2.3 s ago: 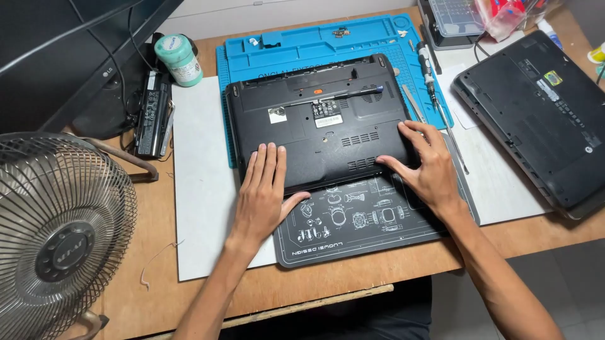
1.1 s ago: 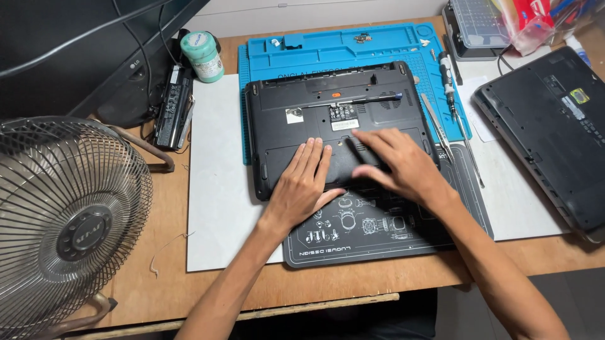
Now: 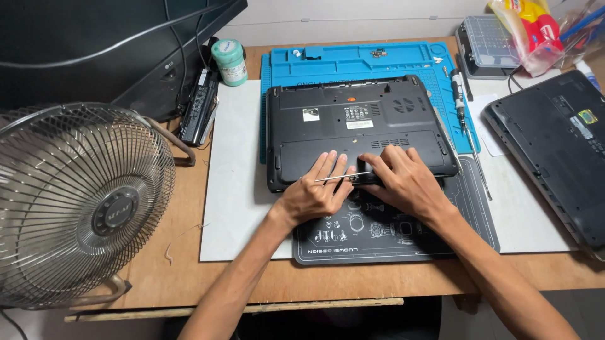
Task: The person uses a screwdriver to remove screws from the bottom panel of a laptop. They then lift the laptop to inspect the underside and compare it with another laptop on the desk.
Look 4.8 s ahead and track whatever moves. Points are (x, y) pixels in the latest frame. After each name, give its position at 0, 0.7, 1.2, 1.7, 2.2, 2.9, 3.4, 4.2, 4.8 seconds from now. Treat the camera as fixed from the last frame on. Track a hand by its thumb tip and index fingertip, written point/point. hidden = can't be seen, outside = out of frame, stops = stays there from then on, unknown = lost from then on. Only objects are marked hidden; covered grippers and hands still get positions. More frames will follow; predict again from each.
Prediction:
black laptop with teal Acer lid: (357, 133) (368, 63) (364, 40) (361, 42) (361, 40) (364, 47) (365, 83) (362, 41) (361, 39)
black-handled precision screwdriver: (364, 174) (374, 32) outside outside outside outside (368, 53) outside outside
left hand: (352, 185)/(355, 170) (360, 71)/(324, 53) (354, 13)/(321, 5) (355, 8)/(321, 2) (355, 3)/outside (354, 30)/(323, 10) (326, 86)/(328, 70) (340, 21)/outside (340, 21)/outside
right hand: (364, 183)/(363, 156) (337, 82)/outside (340, 36)/outside (345, 34)/outside (342, 30)/outside (347, 44)/outside (342, 110)/outside (342, 33)/outside (341, 34)/outside

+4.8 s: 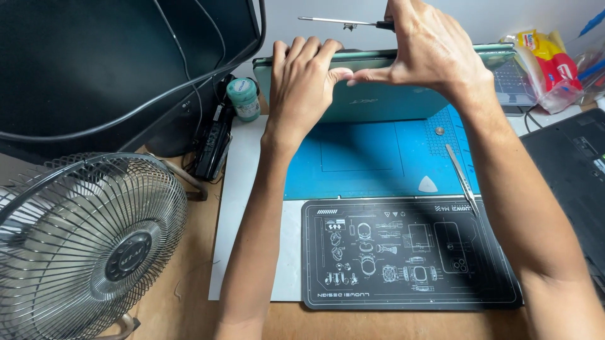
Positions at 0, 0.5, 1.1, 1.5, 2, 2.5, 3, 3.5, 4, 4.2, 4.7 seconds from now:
black laptop with teal Acer lid: (373, 86) (373, 87) (373, 87) (373, 87) (373, 89) (375, 115) (367, 170) (360, 170) stops
black-handled precision screwdriver: (374, 25) (376, 21) (377, 21) (376, 21) (377, 25) (380, 97) (392, 175) (380, 178) (374, 188) stops
left hand: (353, 70)/(336, 50) (354, 71)/(337, 51) (354, 70)/(337, 50) (353, 68)/(336, 49) (353, 73)/(336, 53) (351, 124)/(341, 101) (341, 208)/(342, 188) (339, 222)/(340, 207) (338, 224)/(341, 206) stops
right hand: (353, 81)/(391, 17) (353, 84)/(390, 11) (355, 81)/(390, 9) (356, 82)/(388, 5) (355, 86)/(392, 12) (360, 135)/(368, 46) (387, 198)/(390, 161) (394, 184)/(388, 175) (388, 194)/(381, 186) stops

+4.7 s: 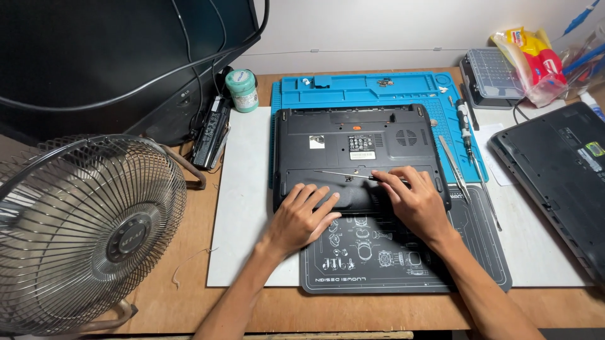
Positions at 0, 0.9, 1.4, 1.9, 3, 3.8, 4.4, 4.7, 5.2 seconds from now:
black-handled precision screwdriver: (370, 178) (350, 192) (348, 193) (348, 193) (357, 185) (360, 184) stops
left hand: (338, 214)/(337, 196) (332, 198)/(335, 190) (331, 195)/(333, 190) (327, 196)/(329, 195) (295, 180)/(309, 166) (294, 186)/(317, 171) (295, 187)/(319, 173) stops
right hand: (383, 183)/(377, 176) (367, 195)/(360, 189) (363, 196)/(358, 191) (363, 196)/(357, 190) (373, 188)/(367, 183) (376, 186)/(369, 181) (379, 185)/(371, 179) (379, 184)/(374, 179) (381, 184)/(375, 168)

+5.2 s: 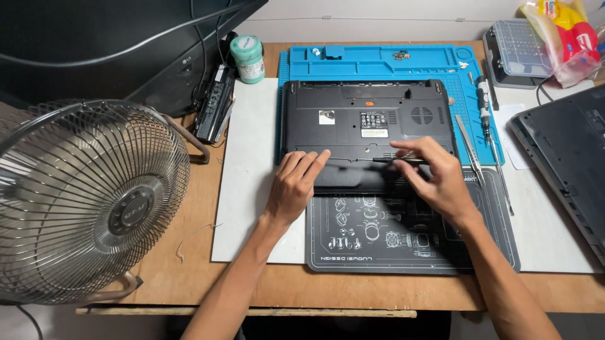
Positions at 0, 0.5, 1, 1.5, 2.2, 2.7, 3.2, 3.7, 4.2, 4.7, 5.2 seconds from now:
black-handled precision screwdriver: (374, 160) (341, 129) (317, 125) (302, 121) (291, 121) (290, 119) (288, 119) (295, 118) stops
left hand: (308, 164)/(328, 154) (313, 162)/(313, 148) (284, 163)/(292, 132) (279, 163)/(286, 131) (280, 162)/(284, 131) (281, 160)/(284, 131) (281, 161)/(284, 130) (281, 160)/(286, 130) (281, 159)/(288, 130) (283, 158)/(290, 132) (285, 155)/(291, 132)
right hand: (395, 162)/(390, 145) (370, 105)/(401, 85) (331, 114)/(344, 93) (316, 109)/(323, 84) (287, 117)/(305, 88) (291, 104)/(308, 85) (291, 106)/(300, 87) (292, 108)/(307, 85) (293, 106)/(310, 85) (294, 107)/(308, 81) (293, 108)/(312, 87)

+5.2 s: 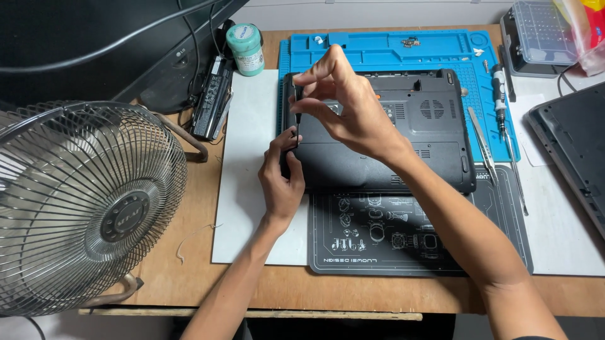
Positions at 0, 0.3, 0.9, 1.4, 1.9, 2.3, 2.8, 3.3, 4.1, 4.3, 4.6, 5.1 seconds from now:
black-handled precision screwdriver: (298, 118) (297, 119) (290, 122) (291, 128) (291, 126) (289, 122) (300, 100) (301, 97) (309, 103) (332, 105) (416, 106) (425, 106)
left hand: (287, 154)/(292, 130) (290, 151)/(293, 131) (293, 152)/(289, 131) (307, 156)/(292, 138) (292, 147)/(293, 149) (291, 142)/(290, 144) (275, 140)/(279, 139) (274, 139)/(280, 137) (280, 142)/(287, 137) (282, 145)/(291, 127) (304, 148)/(308, 134) (343, 171)/(339, 158)
right hand: (293, 107)/(313, 84) (292, 113)/(310, 88) (287, 125)/(296, 99) (288, 116)/(295, 85) (284, 123)/(297, 94) (282, 120)/(298, 93) (310, 79)/(340, 50) (318, 73)/(352, 41) (328, 73)/(371, 45) (356, 75)/(403, 51) (454, 76)/(509, 54) (453, 78)/(496, 55)

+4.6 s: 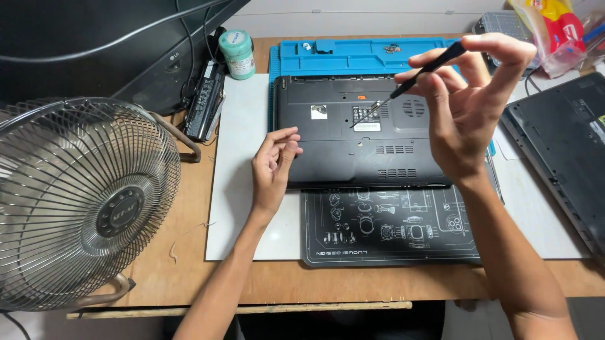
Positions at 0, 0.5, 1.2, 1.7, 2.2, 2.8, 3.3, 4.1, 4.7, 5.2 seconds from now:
black-handled precision screwdriver: (392, 96) (401, 97) (376, 109) (378, 115) (379, 112) stops
left hand: (293, 144)/(296, 132) (331, 166)/(327, 154) (331, 168)/(327, 159) stops
right hand: (424, 69)/(467, 48) (424, 72)/(458, 50) (384, 91)/(399, 67) (374, 101)/(405, 73) (392, 94)/(408, 78) (398, 90)/(418, 72) (395, 94)/(418, 75) stops

